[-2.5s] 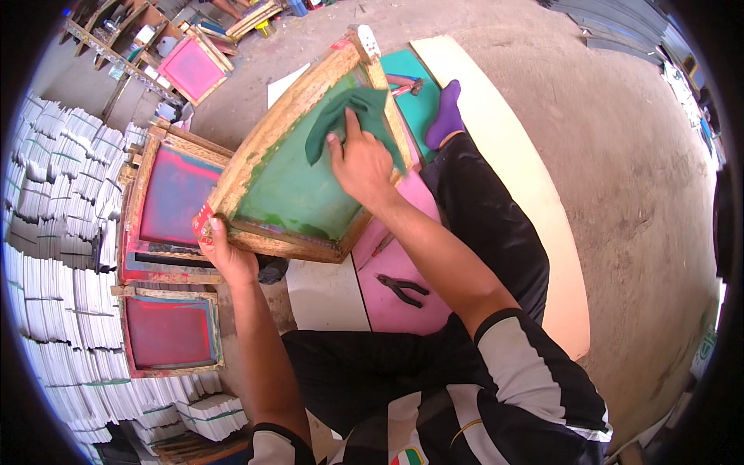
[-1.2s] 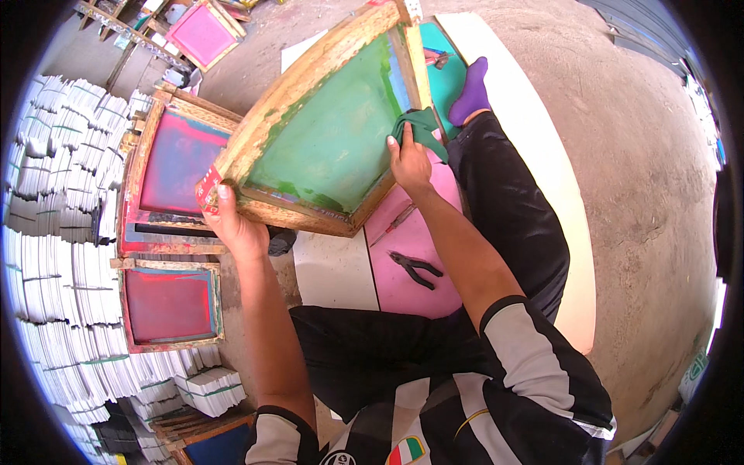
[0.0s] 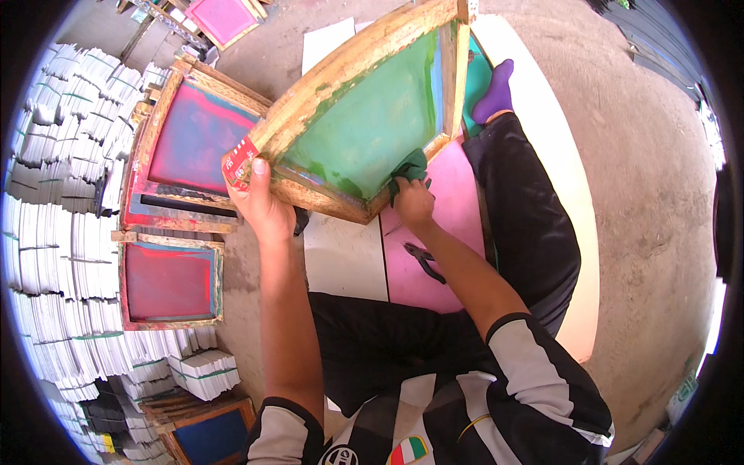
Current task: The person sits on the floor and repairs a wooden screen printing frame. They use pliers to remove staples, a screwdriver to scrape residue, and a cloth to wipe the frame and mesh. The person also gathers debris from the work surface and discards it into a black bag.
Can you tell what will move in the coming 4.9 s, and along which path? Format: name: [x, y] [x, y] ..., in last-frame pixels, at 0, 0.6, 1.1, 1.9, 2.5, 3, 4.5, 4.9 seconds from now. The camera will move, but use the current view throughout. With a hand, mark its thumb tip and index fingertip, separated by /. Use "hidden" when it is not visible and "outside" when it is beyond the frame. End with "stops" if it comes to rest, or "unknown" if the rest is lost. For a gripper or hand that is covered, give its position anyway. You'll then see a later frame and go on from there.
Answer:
wooden screen printing frame with green mesh: [360, 122] [362, 122] [357, 112] [344, 109] [344, 103] [351, 106] [358, 120] [359, 124]
dark green cloth: [409, 170] [393, 190] [390, 185] [398, 175] [345, 168] [378, 190] [411, 168] [391, 191]
left hand: [257, 161]/[246, 137] [259, 164]/[247, 140] [230, 147]/[235, 123] [215, 119]/[237, 102] [225, 129]/[238, 112] [223, 130]/[236, 113] [242, 152]/[248, 127] [255, 158]/[256, 135]
right hand: [398, 196]/[395, 191] [381, 210]/[372, 205] [377, 204]/[370, 200] [403, 182]/[395, 167] [343, 192]/[333, 174] [362, 210]/[357, 196] [400, 190]/[402, 184] [378, 214]/[375, 209]

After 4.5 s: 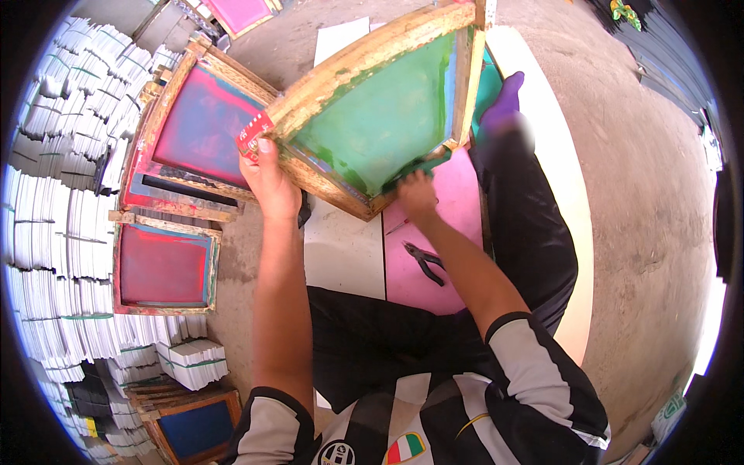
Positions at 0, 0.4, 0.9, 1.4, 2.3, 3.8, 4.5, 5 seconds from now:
wooden screen printing frame with green mesh: [374, 116] [375, 120] [380, 118] [385, 121] [222, 214] [229, 205] [249, 133] [320, 111]
dark green cloth: [416, 170] [395, 191] [398, 183] [399, 189] [393, 199] [341, 221] [464, 165] [416, 179]
left hand: [257, 138]/[263, 114] [269, 145]/[270, 123] [276, 145]/[275, 124] [280, 145]/[277, 132] [178, 277]/[180, 274] [200, 287]/[169, 286] [187, 207]/[157, 203] [263, 140]/[226, 128]
right hand: [403, 191]/[405, 185] [380, 213]/[377, 208] [382, 203]/[380, 202] [390, 208]/[391, 206] [393, 203]/[392, 195] [340, 253]/[341, 250] [460, 152]/[469, 147] [420, 187]/[414, 177]

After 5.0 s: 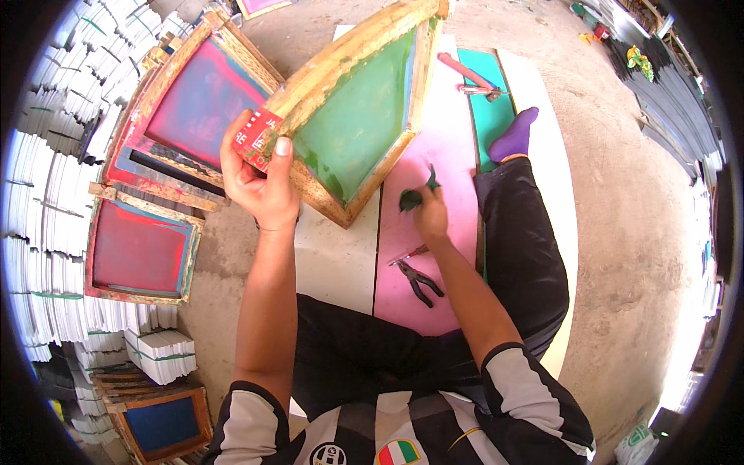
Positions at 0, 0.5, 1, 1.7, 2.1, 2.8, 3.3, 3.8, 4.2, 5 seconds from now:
wooden screen printing frame with green mesh: [351, 116] [348, 113] [394, 112] [406, 116] [409, 120] [407, 119] [415, 121] [414, 121] [412, 119] [397, 117]
dark green cloth: [415, 195] [429, 198] [446, 166] [433, 153] [398, 176] [386, 183] [386, 185] [392, 180] [390, 182] [424, 180]
left hand: [283, 136]/[241, 114] [262, 123]/[263, 114] [293, 121]/[297, 108] [309, 139]/[300, 119] [315, 148]/[308, 126] [301, 144]/[294, 120] [302, 156]/[291, 125] [295, 160]/[286, 125] [293, 159]/[281, 119] [271, 133]/[278, 105]
right hand: [418, 205]/[413, 194] [436, 209]/[434, 200] [453, 174]/[456, 159] [419, 163]/[420, 157] [379, 205]/[377, 197] [368, 206]/[367, 199] [365, 209]/[359, 198] [368, 204]/[360, 198] [368, 206]/[358, 201] [412, 225]/[408, 212]

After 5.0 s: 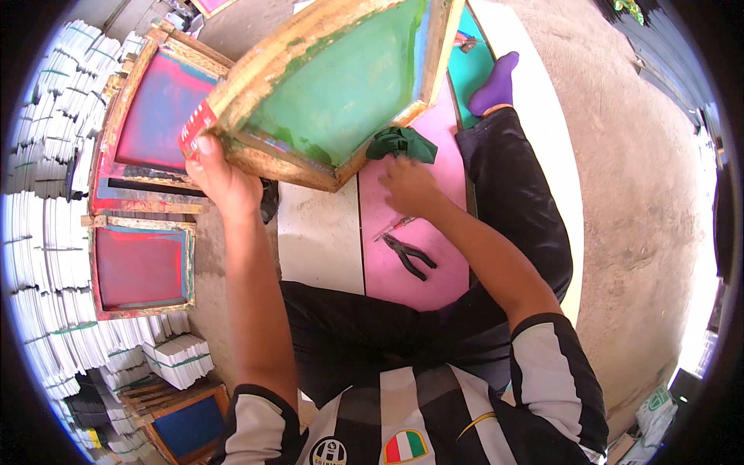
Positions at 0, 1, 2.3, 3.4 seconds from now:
dark green cloth: [401, 144] [401, 144] [401, 144] [359, 155]
screwdriver with clear reddish handle: [400, 223] [360, 174] [357, 168] [440, 213]
right hand: [395, 195]/[390, 182] [376, 177]/[364, 170] [368, 169]/[357, 164] [367, 163]/[364, 154]

